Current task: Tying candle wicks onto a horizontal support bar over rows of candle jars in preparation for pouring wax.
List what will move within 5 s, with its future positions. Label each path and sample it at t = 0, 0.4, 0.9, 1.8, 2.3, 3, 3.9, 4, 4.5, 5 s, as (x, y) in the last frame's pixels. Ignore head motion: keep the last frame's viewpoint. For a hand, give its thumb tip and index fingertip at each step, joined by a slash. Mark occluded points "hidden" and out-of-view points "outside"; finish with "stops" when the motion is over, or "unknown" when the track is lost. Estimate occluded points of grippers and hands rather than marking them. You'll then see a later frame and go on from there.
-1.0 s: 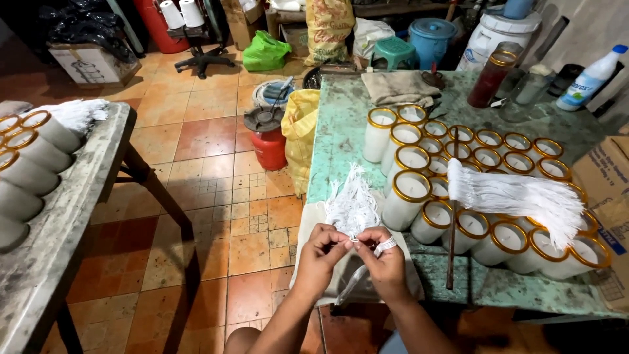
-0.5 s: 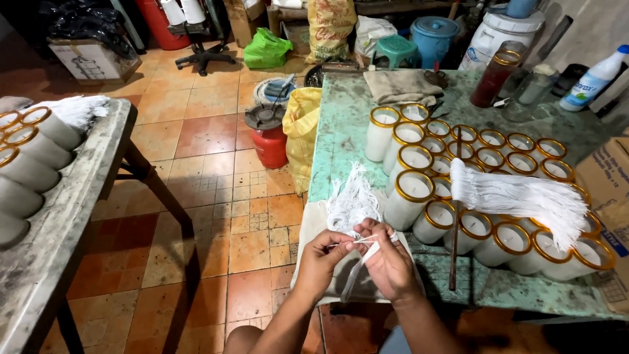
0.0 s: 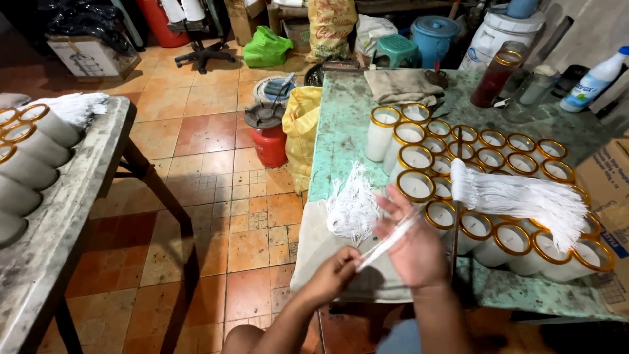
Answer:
looped bunch of white wicks: (385, 244) (396, 238) (386, 246) (384, 259) (403, 279) (405, 279) (375, 252) (380, 253) (380, 269) (377, 247)
single white wick strand: hidden hidden (251, 220) (362, 236) (363, 253) (369, 261) (350, 250) (353, 250) (360, 254) (351, 241)
left hand: (358, 262)/(360, 269) (321, 227)/(317, 227) (195, 223)/(197, 215) (365, 240)/(367, 240) (320, 243)/(318, 243) (324, 249)/(322, 249) (354, 254)/(357, 250) (352, 254)/(352, 254) (360, 254)/(362, 251) (348, 241)/(348, 236)
right hand: (410, 215)/(388, 188) (347, 217)/(350, 194) (325, 238)/(338, 209) (368, 257)/(364, 253) (425, 267)/(425, 269) (433, 268)/(430, 272) (356, 251)/(352, 249) (359, 250)/(357, 249) (361, 253)/(360, 252) (358, 246)/(357, 245)

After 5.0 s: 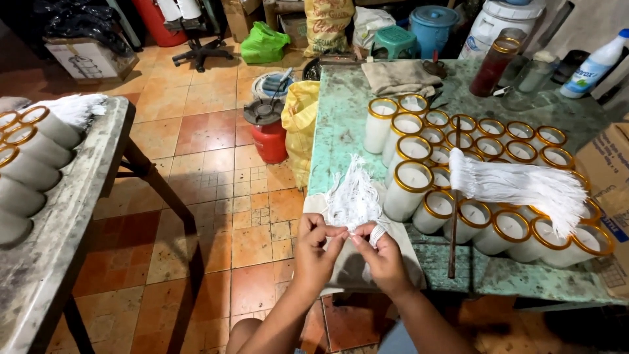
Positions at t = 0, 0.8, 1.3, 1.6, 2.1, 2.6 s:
looped bunch of white wicks: (375, 239) (381, 241) (370, 246) (382, 253) (386, 235) (387, 236)
left hand: (346, 233)/(346, 229) (350, 238)/(351, 238) (361, 248)/(369, 247) (353, 259)/(356, 263) (326, 234)/(322, 229) (30, 257)/(39, 261)
right hand: (357, 238)/(356, 237) (370, 232)/(368, 238) (345, 267)/(341, 246) (435, 201)/(422, 181) (326, 244)/(330, 213) (323, 245)/(335, 213)

